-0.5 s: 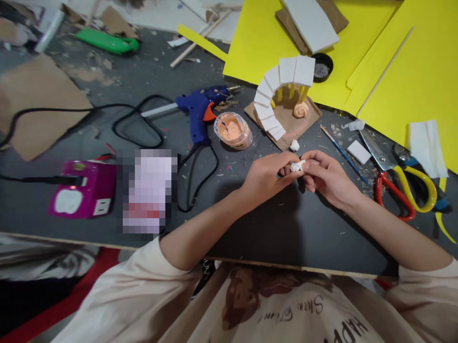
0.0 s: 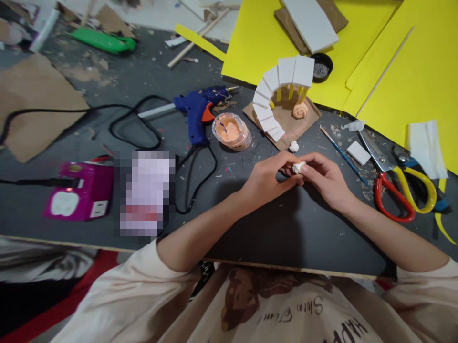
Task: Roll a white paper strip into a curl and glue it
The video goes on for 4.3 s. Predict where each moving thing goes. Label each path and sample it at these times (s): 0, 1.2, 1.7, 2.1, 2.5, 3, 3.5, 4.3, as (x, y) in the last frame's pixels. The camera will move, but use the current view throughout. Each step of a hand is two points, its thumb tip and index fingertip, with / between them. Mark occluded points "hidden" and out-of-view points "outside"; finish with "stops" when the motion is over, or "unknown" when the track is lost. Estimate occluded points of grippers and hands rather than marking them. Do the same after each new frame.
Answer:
white paper curl: (298, 168) (301, 161) (302, 162) (300, 167) (306, 157) (307, 156) (313, 150) (312, 149)
blue hot glue gun: (195, 105) (195, 105) (195, 105) (195, 105) (195, 105) (195, 105) (119, 39) (258, 151)
left hand: (303, 174)/(300, 169) (304, 170)/(296, 164) (294, 168)/(299, 165) (298, 168)/(295, 167) (288, 160)/(287, 158) (197, 121)/(181, 117) (168, 95)/(139, 88) (273, 166)/(263, 178)
right hand: (299, 166)/(296, 166) (300, 169)/(296, 162) (302, 168)/(297, 163) (299, 170)/(296, 167) (304, 164)/(301, 160) (307, 160)/(303, 157) (314, 157)/(310, 152) (313, 155)/(309, 151)

